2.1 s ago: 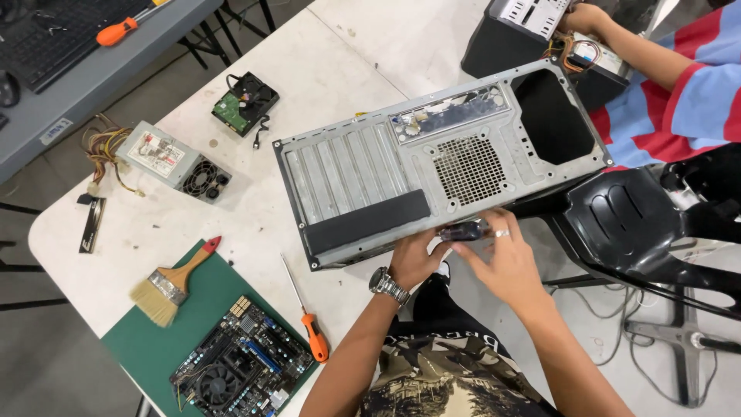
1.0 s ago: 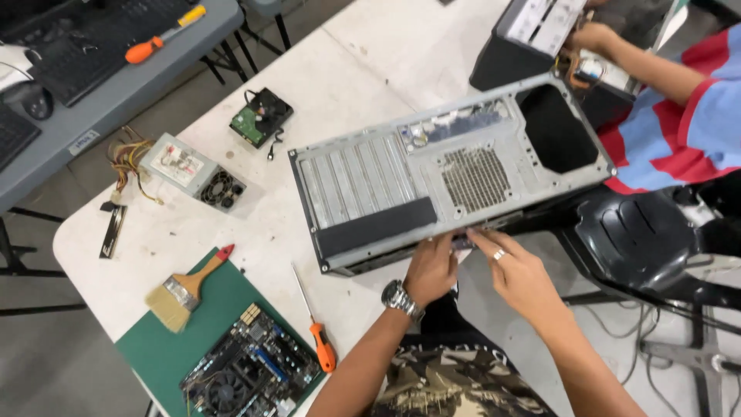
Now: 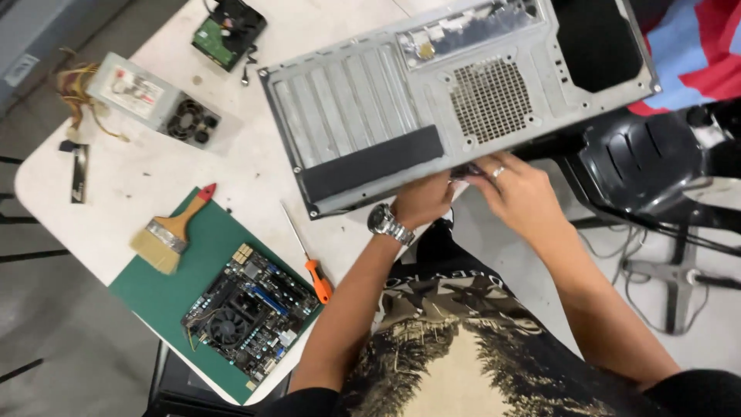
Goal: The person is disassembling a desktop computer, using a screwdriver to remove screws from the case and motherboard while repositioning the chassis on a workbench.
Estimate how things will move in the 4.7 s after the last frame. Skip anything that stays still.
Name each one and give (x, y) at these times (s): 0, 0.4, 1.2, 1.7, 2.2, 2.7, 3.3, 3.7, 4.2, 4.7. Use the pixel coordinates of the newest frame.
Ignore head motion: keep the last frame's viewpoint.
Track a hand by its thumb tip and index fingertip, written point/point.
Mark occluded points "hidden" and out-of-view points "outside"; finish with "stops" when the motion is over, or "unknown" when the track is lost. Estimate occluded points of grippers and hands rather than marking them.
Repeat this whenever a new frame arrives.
screwdriver with clear and black handle: (462, 173) (464, 170) (472, 177) (470, 175) (482, 175) (467, 169) (531, 191) (529, 216) (499, 214) (484, 219)
left hand: (464, 181)/(449, 183) (456, 181)/(456, 158) (457, 184)/(461, 171) (472, 183)/(455, 165) (480, 179)/(455, 169) (404, 246)/(400, 229) (348, 236)/(349, 235) (395, 247)/(399, 235) (391, 249)/(391, 238) (385, 245)/(388, 239)
right hand: (471, 178)/(473, 163) (477, 178)/(462, 156) (452, 184)/(478, 171) (463, 182)/(481, 168) (468, 179)/(490, 178) (471, 183)/(494, 163) (555, 183)/(551, 178) (576, 202)/(553, 202) (539, 199)/(520, 197) (513, 212)/(506, 200)

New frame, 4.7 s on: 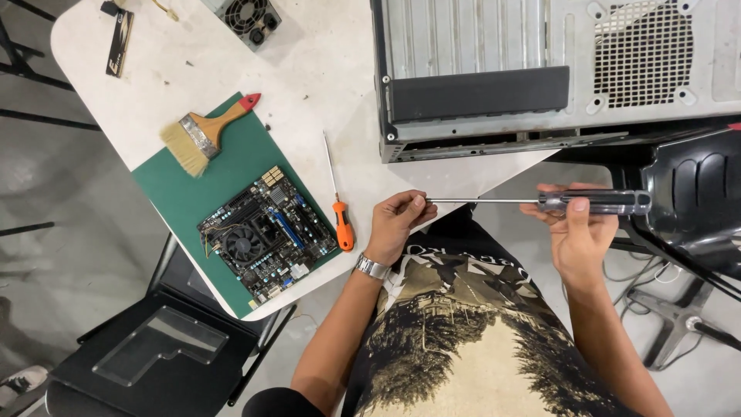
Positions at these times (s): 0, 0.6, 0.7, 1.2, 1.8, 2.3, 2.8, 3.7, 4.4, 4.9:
screwdriver with clear and black handle: (542, 202) (521, 188) (516, 181) (469, 151) (454, 153) (452, 154) (456, 152) (492, 164) (498, 169) (493, 186)
small metal screw: (426, 200) (416, 194) (413, 183) hidden hidden hidden hidden (410, 183) (408, 178) (411, 173)
left hand: (422, 202)/(426, 197) (414, 195)/(414, 186) (414, 193)/(406, 178) (416, 161)/(384, 140) (418, 161)/(387, 141) (418, 161)/(387, 141) (418, 160)/(387, 140) (402, 184)/(411, 178) (404, 183)/(408, 178) (406, 175)/(413, 169)
right hand: (579, 201)/(574, 187) (544, 183)/(555, 176) (537, 179)/(553, 166) (474, 153)/(486, 131) (460, 154)/(469, 134) (460, 154)/(465, 136) (469, 149)/(476, 126) (508, 160)/(522, 141) (518, 168)/(542, 148) (497, 179)/(524, 176)

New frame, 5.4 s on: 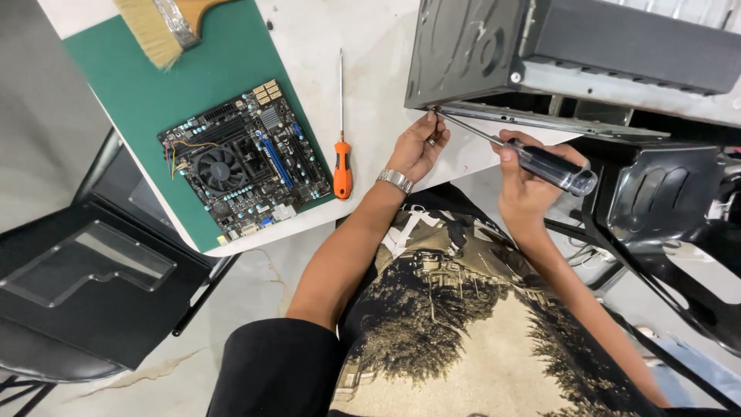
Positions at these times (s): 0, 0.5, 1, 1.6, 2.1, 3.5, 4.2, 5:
screwdriver with clear and black handle: (509, 147) (499, 142) (498, 139) (492, 145) (484, 145) (481, 135) (550, 143) (596, 158)
small metal screw: (438, 111) (438, 112) (436, 109) (437, 108) (436, 107) hidden (430, 117) (447, 142)
left hand: (432, 115)/(439, 115) (435, 117)/(441, 116) (431, 115)/(438, 113) (433, 114)/(438, 113) (432, 113)/(438, 114) (418, 127)/(419, 119) (420, 118)/(435, 120) (442, 141)/(449, 141)
right hand: (505, 147)/(548, 150) (492, 143)/(534, 142) (491, 141)/(530, 140) (485, 151)/(527, 148) (471, 153)/(514, 147) (464, 143)/(487, 137) (544, 141)/(593, 131) (590, 168)/(641, 145)

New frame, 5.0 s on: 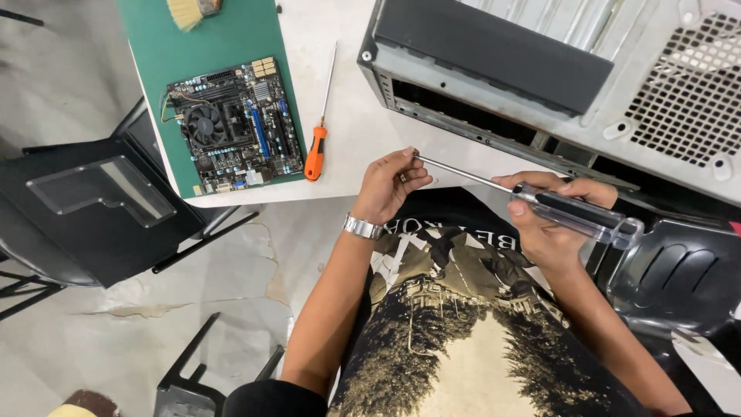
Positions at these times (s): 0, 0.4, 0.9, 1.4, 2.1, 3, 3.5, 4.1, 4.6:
screwdriver with clear and black handle: (519, 193) (478, 191) (454, 158) (443, 157) (432, 152) (429, 148) (418, 143) (422, 136) (424, 126)
small metal screw: (416, 155) (403, 140) (418, 121) (418, 121) (420, 121) (419, 120) (420, 121) hidden hidden
left hand: (410, 153)/(418, 155) (397, 137)/(407, 138) (407, 127)/(416, 123) (410, 124)/(419, 122) (414, 123)/(423, 124) (415, 119)/(425, 125) (414, 121)/(425, 127) (410, 127)/(413, 123) (398, 133)/(407, 127)
right hand: (511, 202)/(562, 190) (453, 192)/(459, 177) (439, 147)/(445, 152) (428, 144)/(434, 147) (419, 141)/(424, 146) (414, 136)/(421, 141) (402, 134)/(410, 140) (406, 126)/(413, 132) (407, 121)/(415, 120)

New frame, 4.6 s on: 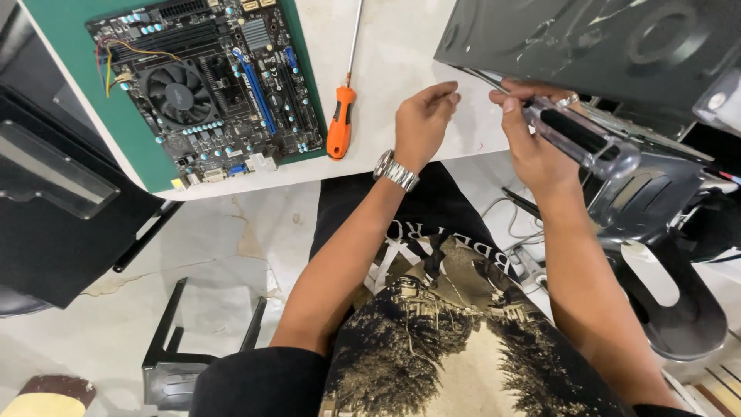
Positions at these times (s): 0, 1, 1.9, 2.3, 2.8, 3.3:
screwdriver with clear and black handle: (530, 108) (567, 120) (545, 102) (567, 109) (550, 100) (536, 112)
left hand: (451, 97)/(456, 86) (574, 147)/(615, 157) (524, 118)/(576, 128) (568, 124)/(626, 146) (540, 128)/(574, 129) (517, 126)/(574, 91)
right hand: (506, 101)/(513, 97) (539, 108)/(546, 85) (492, 104)/(543, 61) (490, 100)/(529, 71) (496, 110)/(553, 62) (505, 114)/(520, 103)

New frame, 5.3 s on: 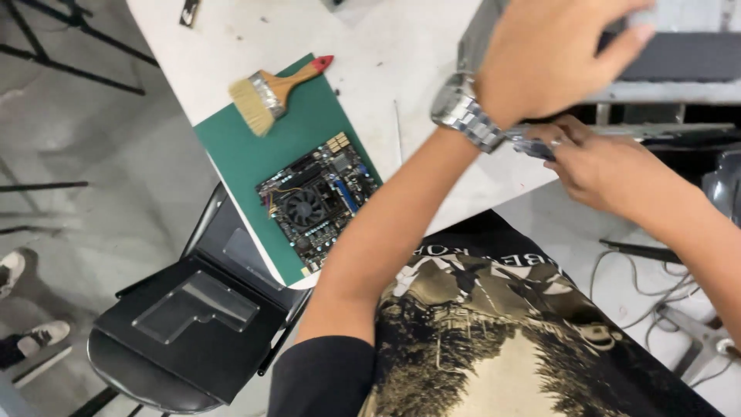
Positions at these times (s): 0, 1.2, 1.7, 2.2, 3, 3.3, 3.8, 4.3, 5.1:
gray metal computer case: (637, 70) (569, 43) (619, 24) outside outside stops
screwdriver with clear and black handle: (527, 144) (541, 158) (530, 135) (515, 119) (666, 205) (687, 213) (700, 227) (706, 229) (697, 246)
small metal screw: hidden hidden hidden hidden (544, 189) (585, 197) (586, 183) (575, 179) (609, 178)
left hand: (646, 24)/(646, 6) (378, 68)/(379, 67) (449, 177)/(450, 173) (460, 187)/(453, 182) (540, 188)/(542, 185) (590, 201)/(581, 195) (587, 174)/(584, 180) (579, 170)/(572, 179) (610, 169)/(605, 171)
right hand: (564, 163)/(541, 135) (516, 160)/(533, 108) (500, 131)/(527, 106) (502, 127)/(507, 94) (704, 204)/(688, 197) (723, 209)/(713, 207) (722, 239)/(722, 228) (716, 245)/(723, 238) (726, 257)/(720, 253)

